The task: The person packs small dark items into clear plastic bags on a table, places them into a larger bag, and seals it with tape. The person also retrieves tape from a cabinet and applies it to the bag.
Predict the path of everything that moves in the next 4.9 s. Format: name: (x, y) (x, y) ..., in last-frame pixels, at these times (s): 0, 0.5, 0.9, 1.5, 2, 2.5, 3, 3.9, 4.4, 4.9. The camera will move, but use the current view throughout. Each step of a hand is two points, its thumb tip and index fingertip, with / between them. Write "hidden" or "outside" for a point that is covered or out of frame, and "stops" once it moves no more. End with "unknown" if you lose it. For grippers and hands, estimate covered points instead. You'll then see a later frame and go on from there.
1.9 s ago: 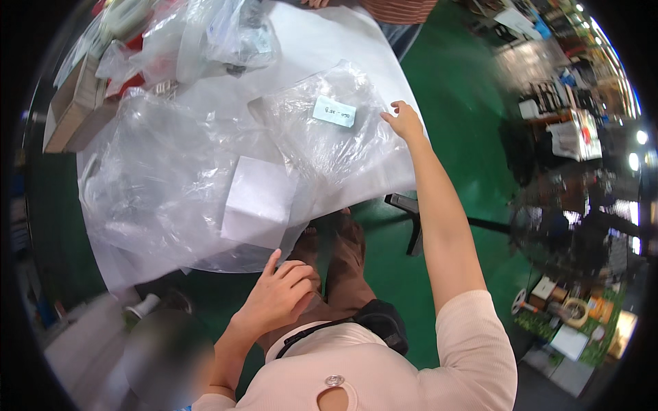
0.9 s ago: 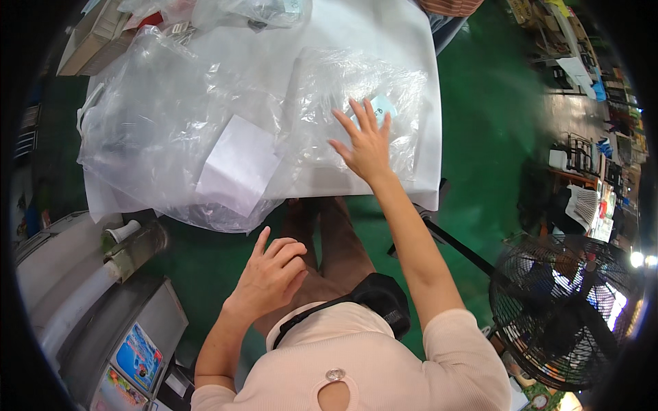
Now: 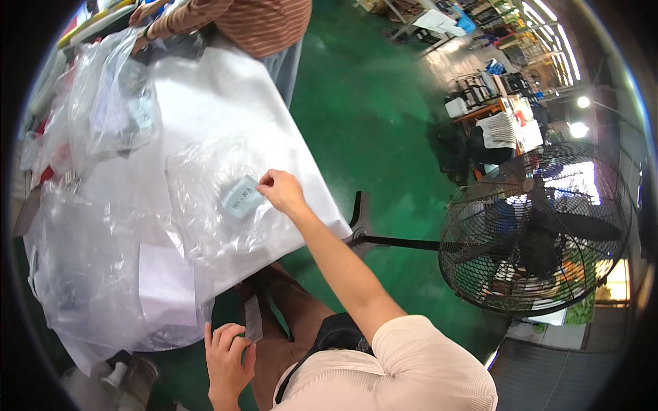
strip of clear tape: (253, 316) (247, 323) (241, 323) (255, 375) (182, 365) (228, 250) (241, 213) (242, 211) (246, 208) (240, 206)
left hand: (251, 348)/(247, 345) (252, 350)/(250, 349) (248, 352)/(246, 351) (232, 401)/(227, 399) (121, 398)/(125, 393) (165, 258)/(165, 257) (191, 222)/(186, 228) (203, 221)/(187, 219) (235, 221)/(226, 199) (231, 222)/(200, 199)
right hand: (261, 188)/(263, 185) (257, 202)/(261, 202) (262, 196)/(267, 196) (265, 252)/(257, 249) (251, 287)/(233, 303) (289, 220)/(292, 222) (286, 186)/(298, 188) (283, 187)/(306, 173) (229, 218)/(228, 192) (283, 197)/(295, 175)

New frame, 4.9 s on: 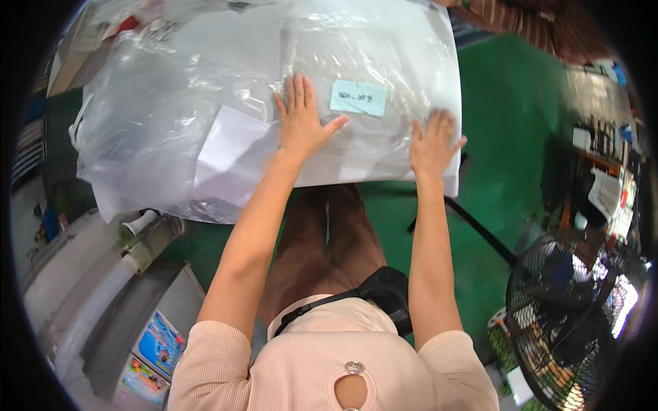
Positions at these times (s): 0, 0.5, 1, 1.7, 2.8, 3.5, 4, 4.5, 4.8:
clear plastic bag with blue label: (358, 87) (358, 87) (358, 87) (358, 87) (358, 87) (389, 90) (403, 46) (226, 68) (253, 97)
light blue paper label: (358, 98) (358, 98) (358, 98) (358, 98) (358, 98) (374, 102) (412, 68) (233, 79) (257, 112)
large clear bag with white paper sheet: (175, 134) (175, 134) (169, 132) (79, 108) (243, 97) stops
medium empty clear plastic bag: hidden hidden hidden (145, 154) (145, 154) (145, 154) (160, 152) (129, 148) (80, 174)
left hand: (341, 119)/(316, 80) (349, 115)/(317, 82) (176, 193)/(159, 203) (34, 208)/(38, 194) (233, 134)/(228, 109) (188, 147)/(172, 129) (159, 177)/(142, 171) (116, 165)/(118, 164) (72, 182)/(73, 177)
right hand: (410, 121)/(433, 105) (383, 115)/(409, 93) (256, 59)/(262, 31) unknown

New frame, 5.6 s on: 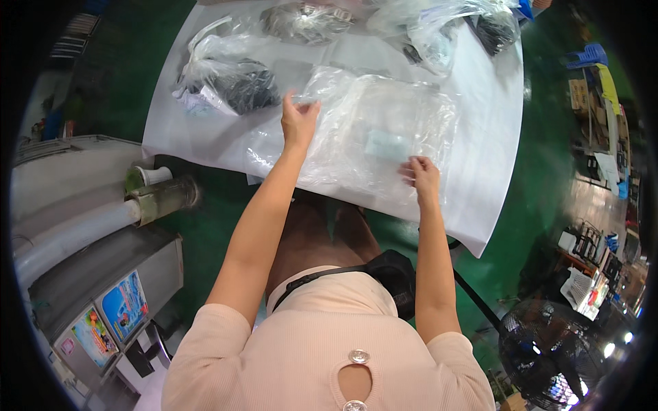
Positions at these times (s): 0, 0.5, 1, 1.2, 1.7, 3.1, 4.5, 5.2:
clear plastic bag with blue label: (389, 134) (390, 133) (309, 140) (210, 171) (173, 221) (176, 281) (394, 138) (378, 126)
light blue paper label: (390, 145) (389, 145) (316, 151) (219, 180) (183, 225) (188, 278) (392, 144) (386, 140)
medium empty clear plastic bag: (365, 139) (537, 183) (498, 109) (403, 108) (376, 133) (372, 169) hidden hidden
small empty clear plastic bag: (265, 146) (265, 146) (265, 146) (265, 146) (265, 146) (275, 86) (540, 204) (471, 171)
left hand: (320, 105)/(298, 92) (345, 122)/(327, 113) (266, 140)/(276, 129) (157, 181)/(168, 167) (126, 256)/(125, 240) (149, 308)/(140, 289) (350, 124)/(350, 120) (372, 144)/(375, 121)
right hand: (417, 159)/(413, 159) (567, 195)/(564, 190) (567, 153)/(561, 142) (492, 139)/(485, 133) (362, 165)/(359, 140) (355, 47)/(334, 50) (551, 223)/(546, 214) (390, 159)/(408, 139)

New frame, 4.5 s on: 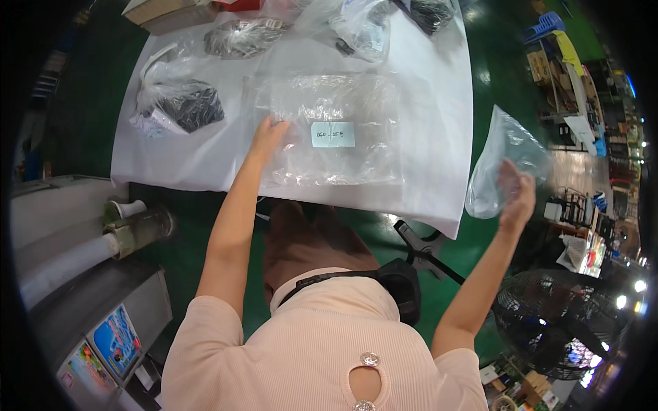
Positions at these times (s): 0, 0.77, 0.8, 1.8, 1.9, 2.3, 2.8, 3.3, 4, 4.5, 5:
clear plastic bag with blue label: (334, 128) (317, 121) (317, 121) hidden hidden hidden hidden hidden hidden hidden hidden
large clear bag with white paper sheet: (334, 134) (334, 134) (334, 134) (302, 135) (298, 134) (282, 139) (281, 139) (282, 134) (280, 131) (233, 99) (248, 44)
small empty clear plastic bag: (504, 162) (420, 148) stops
clear bag of metal buckles: (244, 37) (244, 37) (244, 37) (244, 37) (244, 37) (244, 37) (244, 37) (244, 37) (244, 37) (234, 28) outside
left hand: (287, 123)/(288, 120) (314, 140)/(314, 117) (315, 141)/(314, 117) (307, 128)/(312, 116) (298, 117)/(306, 112) (254, 88)/(267, 87) (292, 137)/(292, 112) unknown
right hand: (521, 177)/(512, 170) (334, 150)/(348, 127) (345, 158)/(363, 139) (310, 174)/(307, 169) (307, 176)/(302, 172) (296, 186)/(292, 183) (288, 139)/(294, 115) (305, 136)/(322, 122) (323, 104)/(335, 88) (250, 13)/(242, 11) outside

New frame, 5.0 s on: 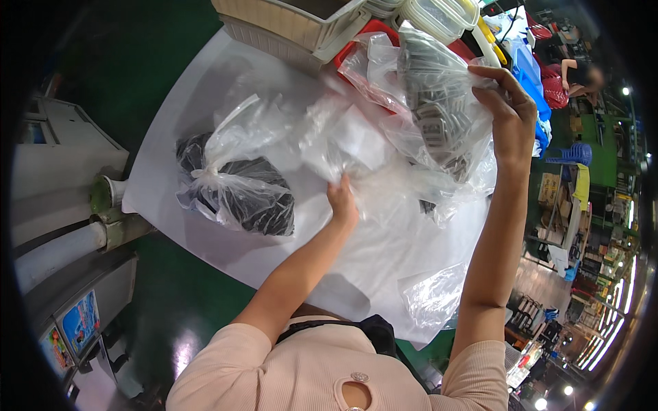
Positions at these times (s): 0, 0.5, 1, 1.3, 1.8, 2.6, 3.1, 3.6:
large clear bag with white paper sheet: (344, 144) (302, 133) (313, 131) (320, 131) (320, 131) (320, 131) (320, 131) hidden
small empty clear plastic bag: (432, 298) (432, 298) (432, 298) (435, 298) (454, 290) (512, 318) (517, 311) (521, 311)
clear bag of metal buckles: (442, 108) (353, 133) (355, 119) (355, 119) (355, 119) (355, 119) (355, 119) hidden
left hand: (346, 176)/(342, 166) (333, 158)/(324, 149) (323, 193)/(314, 179) (252, 268)/(249, 251) (275, 351)/(279, 346) (256, 354)/(258, 349) (238, 347)/(239, 342) (247, 352)/(246, 348)
right hand: (478, 90)/(471, 72) (387, 117)/(377, 104) (416, 170)/(424, 148) (459, 302)/(465, 297) (464, 300)/(468, 292) (509, 324)/(514, 316) (508, 327)/(509, 320) (516, 316)/(515, 307)

